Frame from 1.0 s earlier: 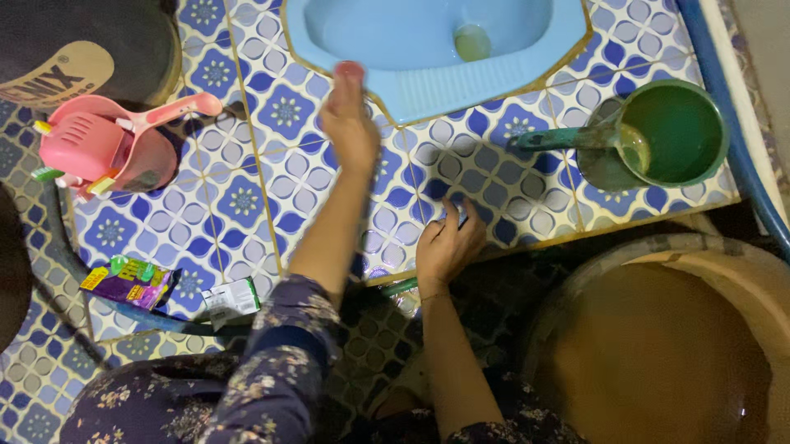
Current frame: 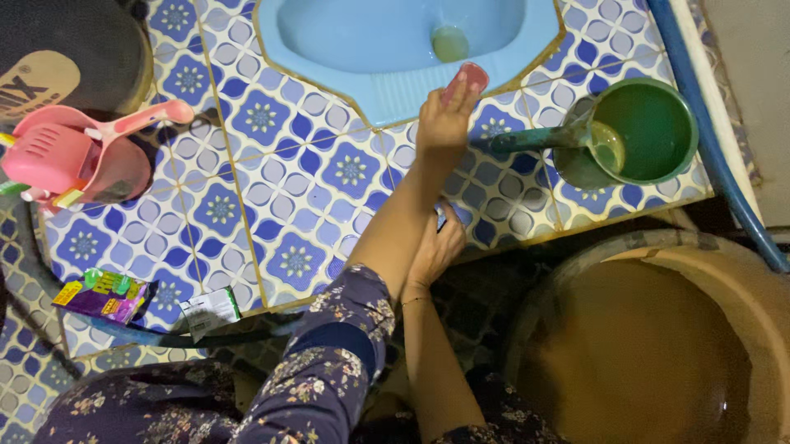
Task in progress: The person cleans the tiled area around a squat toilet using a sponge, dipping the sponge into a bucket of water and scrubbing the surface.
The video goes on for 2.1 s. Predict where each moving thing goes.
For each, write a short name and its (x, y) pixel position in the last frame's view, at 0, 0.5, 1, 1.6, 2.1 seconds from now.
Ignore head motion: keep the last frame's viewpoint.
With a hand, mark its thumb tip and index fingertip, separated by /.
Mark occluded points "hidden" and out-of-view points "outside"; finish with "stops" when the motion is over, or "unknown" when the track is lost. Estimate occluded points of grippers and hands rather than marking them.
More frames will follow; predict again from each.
pink scrubbing sponge: (468, 81) (250, 116) (383, 215) (285, 243) (315, 236)
left hand: (456, 112)/(469, 84) (263, 151)/(254, 112) (368, 245)/(380, 216) (306, 272)/(294, 242) (298, 282)/(296, 256)
right hand: (430, 212)/(443, 201) (422, 228)/(426, 207) (423, 232)/(427, 210) (339, 249)/(332, 225) (324, 264)/(312, 233)

